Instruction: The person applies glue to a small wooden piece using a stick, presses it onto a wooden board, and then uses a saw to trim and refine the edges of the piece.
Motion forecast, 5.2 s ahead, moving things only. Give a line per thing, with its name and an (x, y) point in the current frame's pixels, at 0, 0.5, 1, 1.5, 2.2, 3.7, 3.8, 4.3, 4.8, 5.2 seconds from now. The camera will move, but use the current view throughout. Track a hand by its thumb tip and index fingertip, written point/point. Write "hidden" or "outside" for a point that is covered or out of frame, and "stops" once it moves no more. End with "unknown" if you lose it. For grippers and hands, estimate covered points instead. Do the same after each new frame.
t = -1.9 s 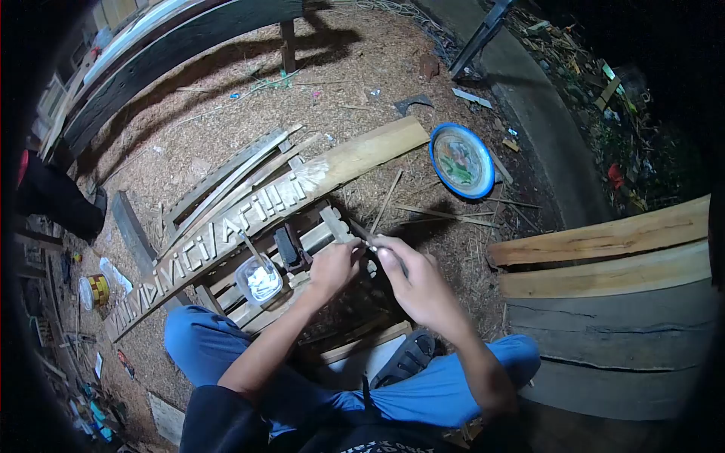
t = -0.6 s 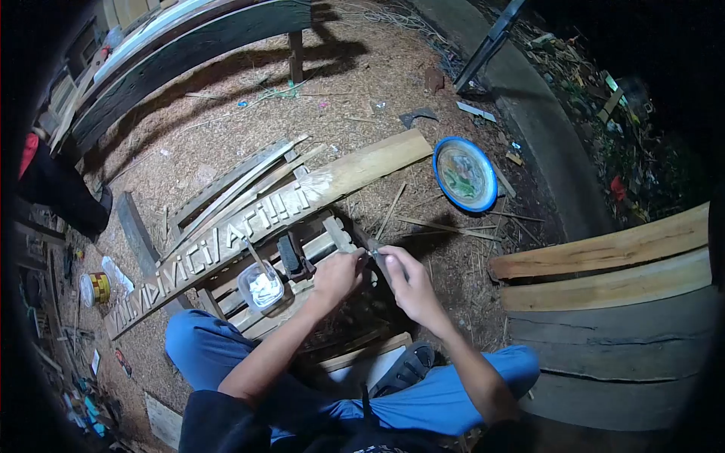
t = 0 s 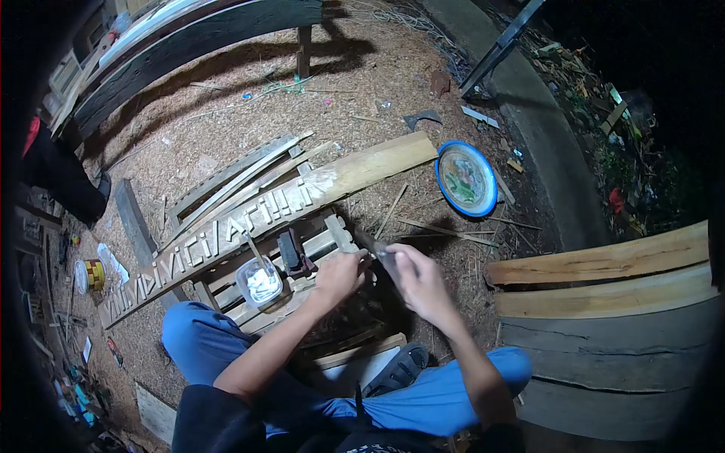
right hand: (394, 251)/(386, 245) (394, 258)/(388, 253) (399, 252)/(386, 247) (394, 263)/(384, 251) (407, 287)/(410, 242) (381, 268)/(386, 244) (395, 265)/(396, 243) (398, 254)/(384, 245) (411, 268)/(394, 258) (412, 248)/(394, 244)

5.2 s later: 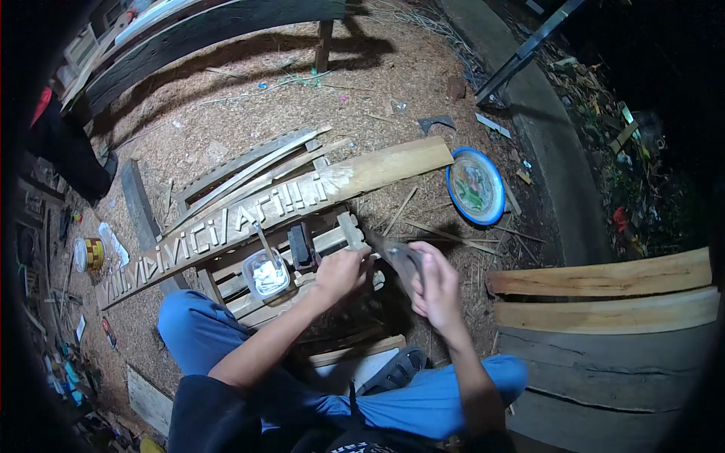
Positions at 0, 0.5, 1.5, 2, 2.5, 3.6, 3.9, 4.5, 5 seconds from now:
hand saw with wooden handle: (395, 254) (392, 252) (398, 257) (400, 256) (396, 252) (411, 241) (391, 257) (388, 255) (396, 254)
right hand: (427, 252)/(410, 246) (423, 250)/(404, 243) (428, 262)/(409, 253) (434, 267)/(417, 255) (426, 253)/(407, 247) (448, 270)/(435, 250) (418, 275)/(407, 259) (418, 267)/(403, 254) (423, 253)/(407, 242)

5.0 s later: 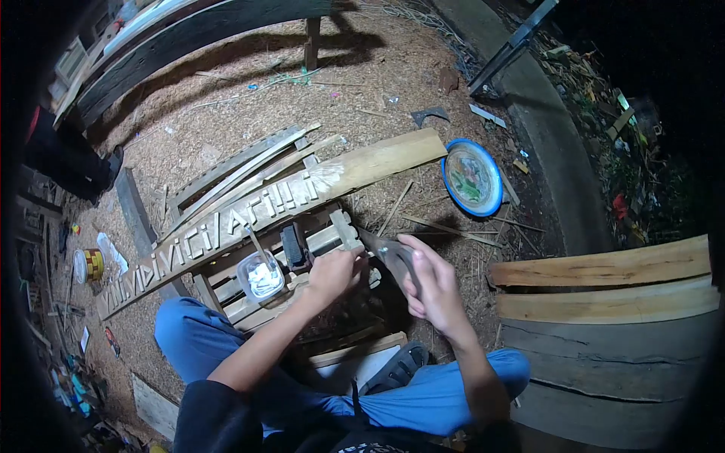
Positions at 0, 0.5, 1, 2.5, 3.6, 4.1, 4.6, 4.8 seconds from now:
hand saw with wooden handle: (387, 251) (384, 254) (387, 252) (388, 253) (395, 261) (397, 259) (395, 263) (400, 266)
right hand: (416, 250)/(399, 238) (408, 260)/(395, 245) (417, 251)/(398, 240) (417, 253)/(399, 240) (430, 270)/(412, 253) (427, 265)/(407, 249) (426, 272)/(409, 255) (437, 276)/(418, 258)

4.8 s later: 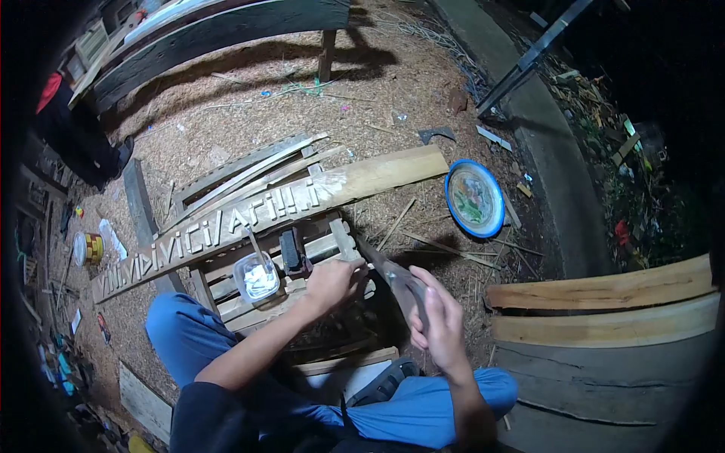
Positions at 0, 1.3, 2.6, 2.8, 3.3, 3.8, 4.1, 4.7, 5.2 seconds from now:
hand saw with wooden handle: (393, 274) (387, 268) (394, 268) (391, 268) (386, 265) (381, 257) (378, 255) (389, 262) (387, 262)
left hand: (362, 270)/(359, 264) (363, 270)/(361, 260) (362, 271)/(352, 248) (359, 269)/(348, 252) (346, 267)/(349, 259) (347, 271)/(353, 261) (347, 269)/(349, 261) (344, 277)/(351, 264) (350, 276)/(352, 265)
right hand: (428, 286)/(412, 268) (420, 281)/(405, 264) (432, 275)/(411, 261) (424, 277)/(407, 262) (421, 277)/(403, 261) (407, 258)/(391, 248) (411, 257)/(393, 245) (421, 271)/(403, 258) (424, 266)/(403, 255)

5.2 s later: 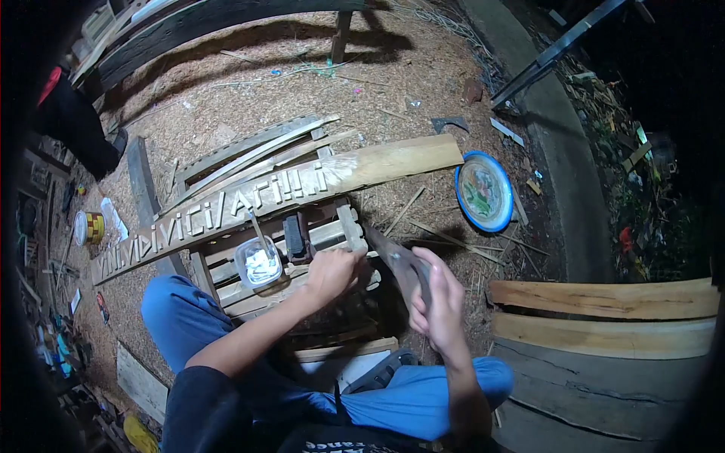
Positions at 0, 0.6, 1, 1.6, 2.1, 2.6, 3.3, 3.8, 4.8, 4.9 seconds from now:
right hand: (436, 264)/(414, 250) (431, 258)/(410, 245) (424, 248)/(403, 239) (423, 251)/(401, 242) (447, 272)/(420, 261) (426, 258)/(405, 246) (424, 267)/(400, 256) (429, 249)/(408, 239) (401, 256)/(384, 241) (429, 250)/(409, 238)

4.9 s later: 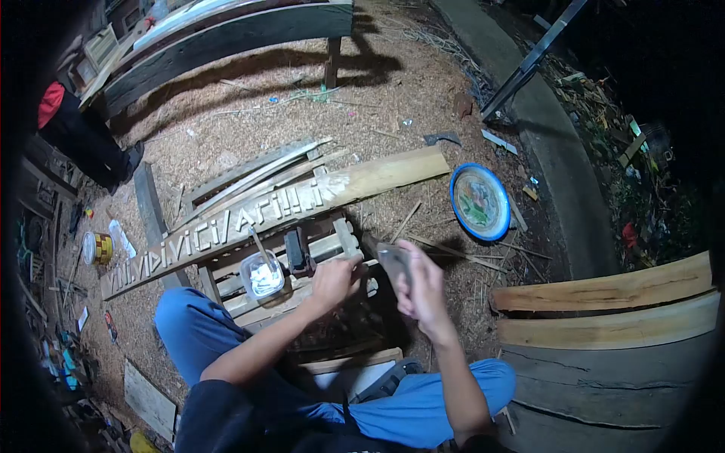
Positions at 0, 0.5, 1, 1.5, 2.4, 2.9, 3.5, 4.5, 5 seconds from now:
hand saw with wooden handle: (386, 254) (471, 245) (464, 211) (358, 229) (329, 211) (340, 222) (343, 228) (344, 222) (343, 221)
small thin wooden strip: (369, 263) (401, 258) (400, 227) (335, 189) (334, 186) (368, 248) (366, 264) (384, 243) (379, 241)
left hand: (363, 268)/(358, 261) (382, 270)/(378, 262) (386, 246)/(377, 234) (347, 200)/(341, 220) (331, 199)/(335, 218) (365, 253)/(356, 244) (349, 267)/(343, 258) (361, 264)/(361, 243) (366, 245)/(366, 236)
right hand: (414, 250)/(398, 242) (473, 258)/(474, 242) (461, 256)/(476, 222) (352, 283)/(359, 252) (365, 239)/(365, 219) (376, 248)/(375, 235) (380, 262)/(386, 263) (389, 245)/(395, 238) (393, 240)/(392, 233)

